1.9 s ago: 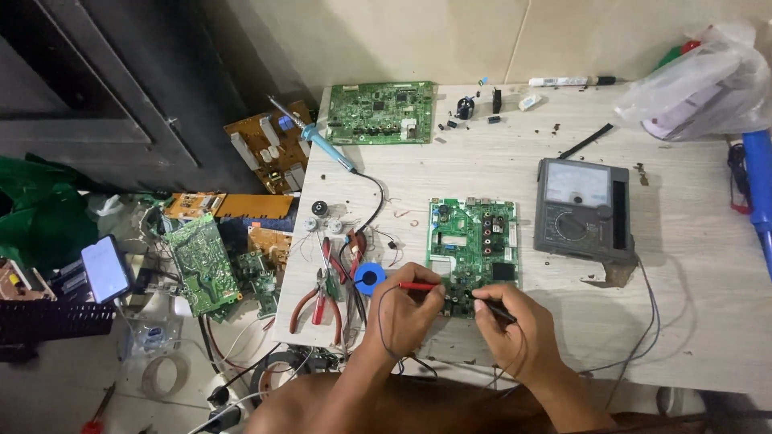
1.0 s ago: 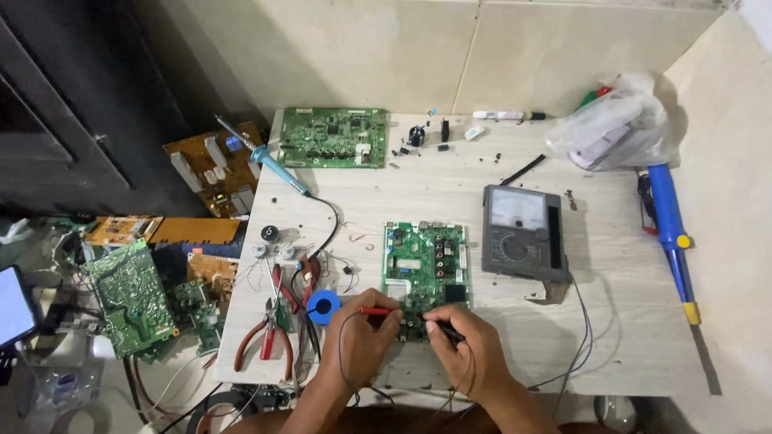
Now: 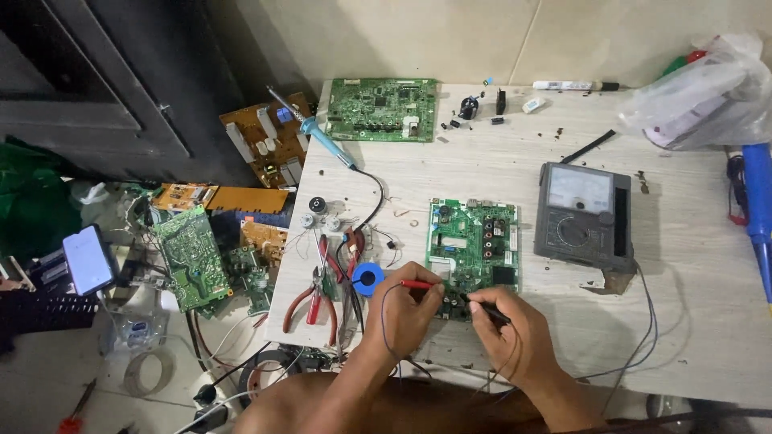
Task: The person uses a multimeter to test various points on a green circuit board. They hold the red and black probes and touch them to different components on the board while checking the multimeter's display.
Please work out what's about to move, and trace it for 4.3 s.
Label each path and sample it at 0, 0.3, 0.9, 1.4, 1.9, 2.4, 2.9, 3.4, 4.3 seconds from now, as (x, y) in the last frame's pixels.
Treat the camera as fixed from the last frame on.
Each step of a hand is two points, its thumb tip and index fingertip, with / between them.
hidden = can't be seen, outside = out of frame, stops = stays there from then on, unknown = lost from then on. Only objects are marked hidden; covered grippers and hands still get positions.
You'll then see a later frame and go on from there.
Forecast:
black multimeter probe: (493, 311) (496, 312) (497, 313) (514, 306) (502, 309) (506, 308) (495, 311) (494, 311) (488, 312)
right hand: (475, 309)/(470, 303) (476, 307)/(472, 301) (476, 308)/(472, 301) (493, 301)/(491, 287) (481, 303)/(476, 297) (485, 301)/(480, 296) (477, 306)/(469, 297) (474, 305)/(468, 298) (469, 307)/(462, 296)

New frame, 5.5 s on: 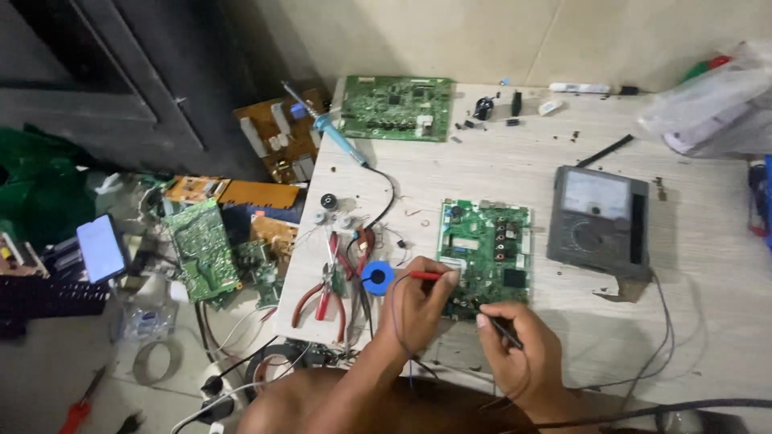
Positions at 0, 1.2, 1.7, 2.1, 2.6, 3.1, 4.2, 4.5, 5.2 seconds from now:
red multimeter probe: (427, 276) (440, 278) (442, 278) (443, 277) (444, 277) (443, 278) (512, 296) (600, 273) (613, 273)
black multimeter probe: (503, 330) (479, 331) (475, 331) (475, 331) (473, 331) (475, 332) (536, 321) (606, 292) (609, 293)
left hand: (453, 273)/(447, 278) (461, 280)/(452, 288) (464, 279)/(454, 292) (464, 280)/(455, 291) (464, 279)/(454, 290) (464, 279)/(454, 293) (487, 309)/(480, 295) (474, 294)/(471, 286) (470, 326)/(464, 297)
right hand: (482, 321)/(483, 313) (466, 329)/(468, 314) (461, 329)/(466, 317) (462, 328)/(467, 319) (462, 329)/(464, 326) (465, 330)/(469, 324) (517, 303)/(515, 300) (573, 265)/(573, 263) (577, 265)/(590, 263)

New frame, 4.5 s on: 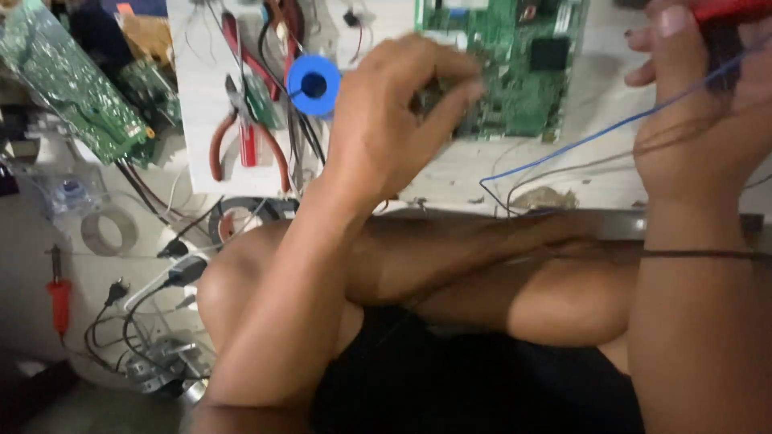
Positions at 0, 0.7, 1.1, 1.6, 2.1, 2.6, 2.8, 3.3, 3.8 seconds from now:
red multimeter probe: (724, 10) outside outside outside (720, 6) (725, 6) (753, 2) outside (738, 16)
black multimeter probe: (721, 51) (746, 46) (725, 35) (722, 44) (707, 46) (713, 50) (743, 44) outside (744, 50)
green circuit board with AV jacks: (497, 42) (497, 42) (497, 42) (497, 42) (497, 42) (497, 42) (497, 42) (499, 22) (505, 19)
left hand: (476, 89)/(471, 75) (468, 145)/(459, 98) (469, 140)/(474, 93) (468, 137)/(489, 95) (479, 95)/(482, 91) (481, 97)/(481, 89) (474, 87)/(460, 65) (465, 83)/(454, 58) (502, 135)/(488, 83)
right hand: (672, 1)/(667, 1) outside (678, 1)/outside (670, 0)/outside (658, 6)/outside (664, 7)/outside outside outside outside

